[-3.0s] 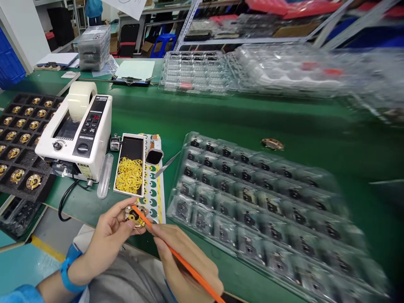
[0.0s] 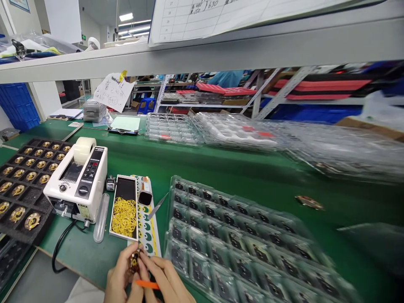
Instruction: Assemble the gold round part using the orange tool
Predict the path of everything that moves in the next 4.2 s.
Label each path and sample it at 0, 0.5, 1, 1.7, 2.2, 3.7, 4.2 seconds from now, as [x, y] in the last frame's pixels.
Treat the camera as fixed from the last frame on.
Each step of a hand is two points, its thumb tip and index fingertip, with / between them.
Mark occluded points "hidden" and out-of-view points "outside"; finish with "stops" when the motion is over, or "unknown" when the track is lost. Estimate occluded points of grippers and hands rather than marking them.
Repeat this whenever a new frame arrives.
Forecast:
gold round part: [134, 262] [137, 266] [135, 265] [120, 251] [115, 246] [116, 251] [131, 248]
orange stick tool: hidden hidden [144, 279] [142, 270] [128, 270] [182, 212] [148, 265]
left hand: [136, 269]/[140, 245] [138, 276]/[141, 247] [134, 273]/[141, 250] [115, 252]/[121, 236] [111, 246]/[116, 233] [116, 255]/[118, 235] [139, 277]/[142, 269]

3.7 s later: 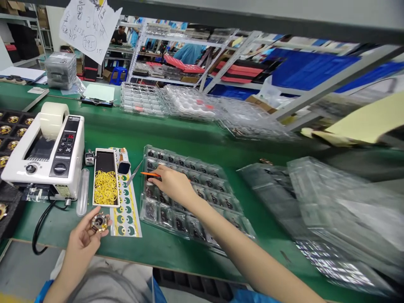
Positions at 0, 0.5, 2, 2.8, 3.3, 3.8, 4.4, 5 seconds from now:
gold round part: [100, 222] [115, 216] [117, 229] [111, 227] [102, 233] [112, 238] [112, 239] [109, 249]
orange stick tool: [151, 175] [131, 227] [136, 223] [125, 222] [141, 264] [134, 249] [135, 247] [144, 261]
left hand: [101, 226]/[100, 208] [124, 239]/[126, 232] [116, 237]/[116, 212] [117, 222]/[111, 216] [109, 229]/[105, 233] [115, 235]/[113, 227] [113, 239]/[118, 230] [119, 247]/[113, 248]
right hand: [152, 178]/[151, 178] [142, 218]/[126, 219] [123, 222]/[123, 232] [119, 221]/[118, 219] [122, 244]/[116, 241] [120, 236]/[115, 233] [120, 237]/[117, 236] [120, 245]/[117, 250]

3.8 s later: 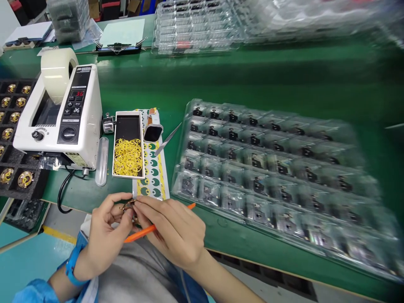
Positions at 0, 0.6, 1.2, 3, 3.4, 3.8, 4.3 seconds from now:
gold round part: [130, 210] [131, 211] [127, 221] [144, 219] [158, 214] [155, 215] [155, 214]
orange stick tool: [158, 225] [159, 223] [170, 239] [174, 215] [187, 207] [181, 207] [181, 205]
left hand: [135, 208]/[133, 199] [133, 210]/[138, 202] [138, 220]/[132, 220] [76, 180]/[79, 198] [156, 212]/[145, 228] [153, 211]/[142, 229] [148, 210]/[142, 227]
right hand: [140, 209]/[134, 206] [140, 210]/[136, 209] [141, 219]/[136, 222] [159, 218]/[143, 226] [181, 212]/[166, 222] [175, 210]/[162, 220] [179, 212]/[163, 222]

